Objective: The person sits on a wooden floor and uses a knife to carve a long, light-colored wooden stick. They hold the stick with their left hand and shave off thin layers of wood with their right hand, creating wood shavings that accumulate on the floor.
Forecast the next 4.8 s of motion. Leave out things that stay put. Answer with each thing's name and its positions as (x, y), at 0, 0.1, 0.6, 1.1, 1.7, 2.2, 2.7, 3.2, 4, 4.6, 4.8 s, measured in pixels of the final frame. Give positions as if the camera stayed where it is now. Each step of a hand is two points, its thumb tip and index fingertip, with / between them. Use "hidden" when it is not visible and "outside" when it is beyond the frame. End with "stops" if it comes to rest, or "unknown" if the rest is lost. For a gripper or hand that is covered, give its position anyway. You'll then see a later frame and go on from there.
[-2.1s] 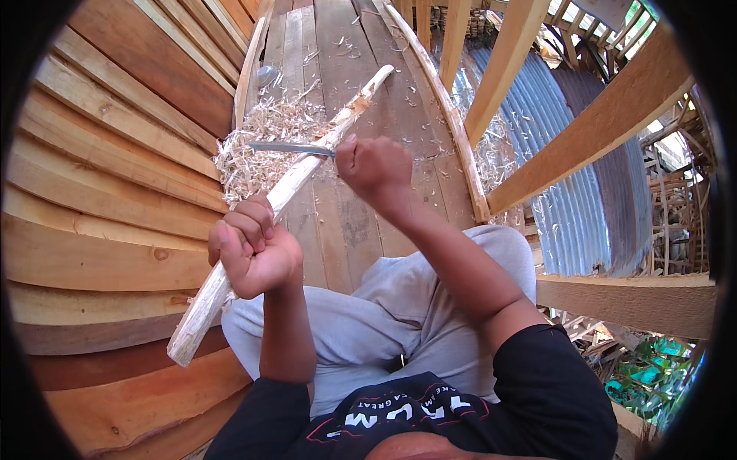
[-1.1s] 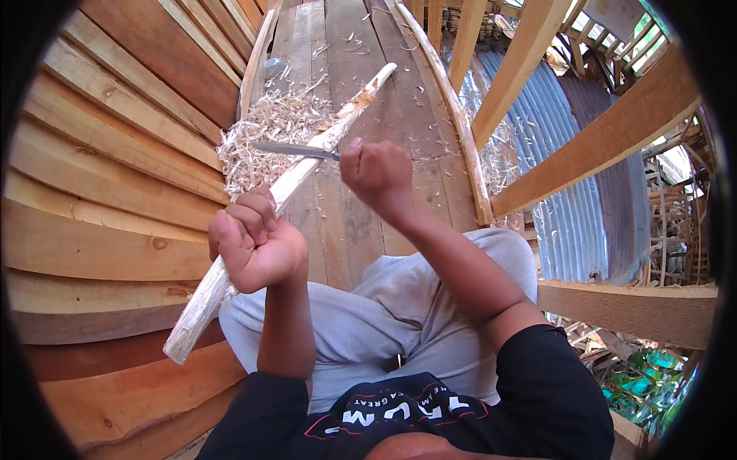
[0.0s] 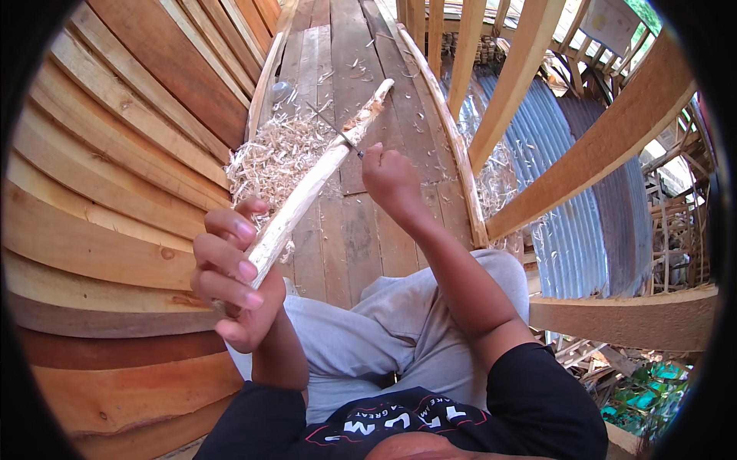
long pale carved wooden stick: (320, 172) (327, 171) (329, 175) (321, 172) (309, 170) (301, 167) (311, 169) (307, 172) (318, 172) (318, 176) (335, 170)
knife with dark handle: (342, 136) (339, 133) (338, 142) (301, 176) (326, 148) (422, 117) (357, 141) (344, 148) (321, 155) (324, 160) (358, 140)
left hand: (219, 341)/(246, 303) (199, 348)/(249, 315) (211, 280)/(259, 307) (224, 291)/(266, 310) (240, 269)/(266, 286) (214, 262)/(242, 282) (236, 287)/(271, 295) (224, 273)/(278, 297) (255, 284)/(298, 307) (287, 289)/(317, 297) (290, 305)/(322, 310)
right hand: (376, 146)/(377, 173) (375, 147)/(375, 175) (372, 149)/(375, 177) (357, 163)/(363, 190) (364, 153)/(371, 181) (418, 113)/(429, 149) (380, 133)/(393, 172) (369, 158)/(372, 182) (361, 157)/(370, 183) (359, 160)/(367, 183) (384, 142)/(388, 167)

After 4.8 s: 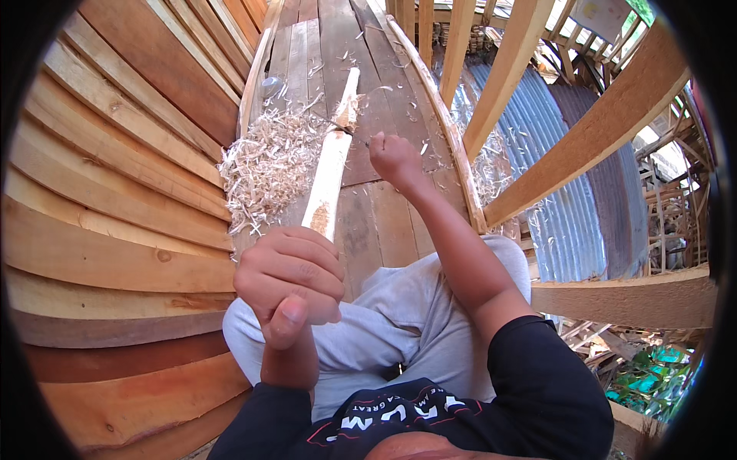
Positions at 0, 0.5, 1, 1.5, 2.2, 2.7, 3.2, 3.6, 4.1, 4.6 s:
long pale carved wooden stick: (332, 161) (309, 167) (329, 173) (316, 161) (314, 161) (319, 156) (312, 159) (307, 163) stops
knife with dark handle: (349, 132) (327, 128) (363, 119) (349, 142) (333, 123) (341, 120) (340, 122) (327, 125) (332, 126) (309, 142)
left hand: (294, 301)/(325, 304) (283, 318)/(306, 307) (282, 301)/(289, 295) (209, 248)/(244, 262) (217, 249)/(254, 274) (213, 238)/(246, 267) (203, 235)/(236, 266) stops
right hand: (376, 133)/(381, 158) (344, 138)/(359, 175) (333, 150)/(357, 170) (342, 153)/(352, 169) (343, 132)/(364, 172) (345, 135)/(362, 172) (353, 135)/(362, 170) (349, 131)/(362, 167) (353, 129)/(364, 165) (339, 139)/(352, 175)

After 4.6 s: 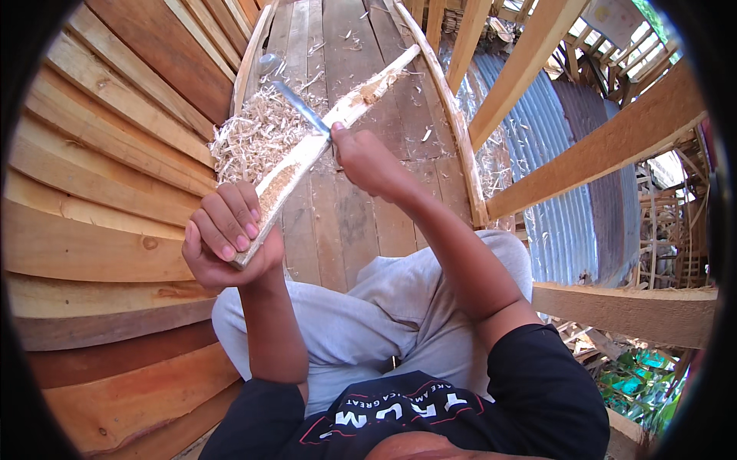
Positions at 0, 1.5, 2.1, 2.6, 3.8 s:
long pale carved wooden stick: (316, 143) hidden (325, 135) (320, 134) (324, 130)
knife with dark handle: (313, 118) (360, 96) (346, 103) (332, 107) (347, 117)
right hand: (347, 117)/(358, 157) (364, 115)/(362, 150) (356, 117)/(362, 157) (358, 118)/(359, 156) (349, 115)/(373, 149)

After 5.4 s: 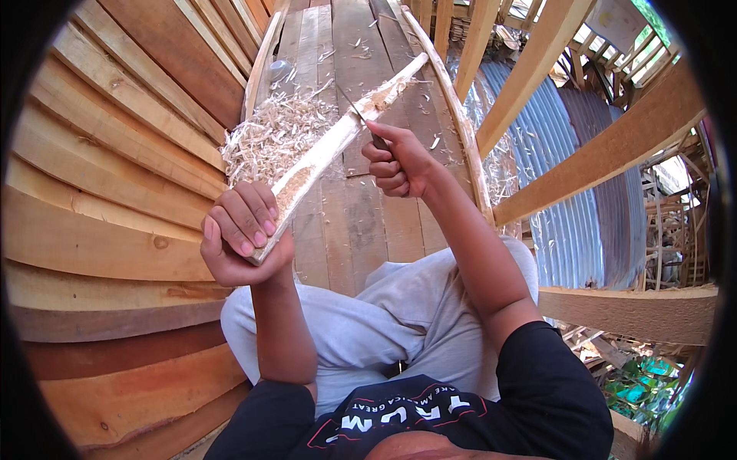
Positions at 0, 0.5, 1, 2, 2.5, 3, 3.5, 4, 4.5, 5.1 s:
long pale carved wooden stick: (334, 141) (297, 154) (300, 148) (321, 144) (326, 142) (330, 141) (319, 142) stops
knife with dark handle: (362, 118) (381, 115) (372, 106) (371, 102) (375, 108) (377, 94) (391, 113) (461, 70) (476, 61) (391, 94)
left hand: (209, 221)/(241, 253) (199, 236)/(233, 262) (191, 232)/(228, 262) (192, 232)/(227, 265) (190, 233)/(225, 263) (191, 233)/(227, 263) (181, 222)/(214, 255) (183, 221)/(215, 255) (190, 227)/(224, 257) (191, 227)/(225, 261)
right hand: (372, 122)/(396, 155) (387, 115)/(407, 151) (359, 137)/(386, 157) (371, 118)/(392, 155) (381, 115)/(396, 148) (379, 112)/(391, 150) (396, 96)/(409, 142) (448, 93)/(468, 116) (459, 85)/(462, 87) (411, 108)/(412, 77)

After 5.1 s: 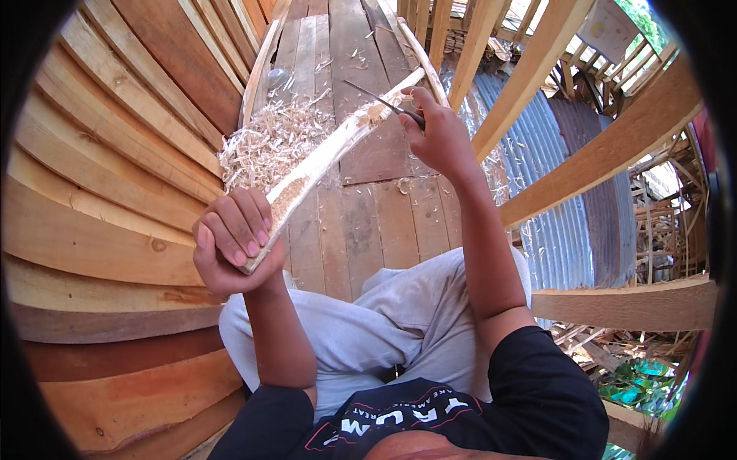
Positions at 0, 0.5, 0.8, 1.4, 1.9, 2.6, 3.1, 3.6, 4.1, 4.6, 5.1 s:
long pale carved wooden stick: (329, 149) (306, 169) (269, 178) (331, 174) (373, 92) (162, 179) (166, 240) (169, 218) (179, 226) (185, 228) (192, 214)
knife with dark handle: (388, 105) (223, 73) (232, 79) (412, 129) (398, 82) (317, 153) (355, 155) (311, 174) (315, 194) (276, 201) (330, 189)
left hand: (199, 228)/(231, 263) (248, 243)/(282, 264) (242, 231)/(271, 260) (328, 276)/(337, 282) (432, 260)/(423, 260) (164, 184)/(163, 155) (161, 202)/(169, 207) (174, 192)/(173, 163) (175, 208)/(174, 214) (193, 224)/(179, 219) (201, 219)/(184, 210)
right hand: (407, 119)/(408, 88) (260, 70)/(245, 73) (250, 64)/(231, 66) (385, 124)/(387, 141) (372, 126)/(376, 114) (341, 207)/(343, 180) (363, 167)/(362, 175) (316, 199)/(323, 196) (323, 196)/(331, 217) (313, 197)/(321, 218) (335, 192)/(340, 208)

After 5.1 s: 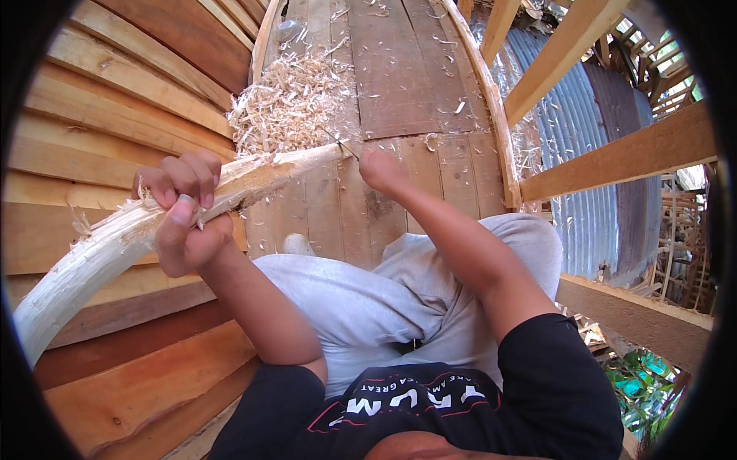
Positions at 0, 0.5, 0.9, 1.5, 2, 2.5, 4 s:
long pale carved wooden stick: (173, 207) (171, 219) (175, 207) (161, 226) (161, 210) (157, 205) (173, 189)
knife with dark handle: (346, 148) (290, 165) (307, 152) (295, 163) (331, 153) (297, 159) (304, 160)
left hand: (182, 212)/(164, 203) (175, 229)/(159, 219) (170, 214)/(153, 203) (170, 205)/(156, 200) (159, 197)/(149, 199) (160, 198)/(142, 181) (215, 170)/(202, 165)
right hand: (351, 151)/(357, 168) (328, 155)/(337, 174) (331, 154)/(335, 172) (330, 165)/(333, 174) (335, 156)/(343, 171) (318, 153)/(325, 173) (324, 154)/(332, 166)

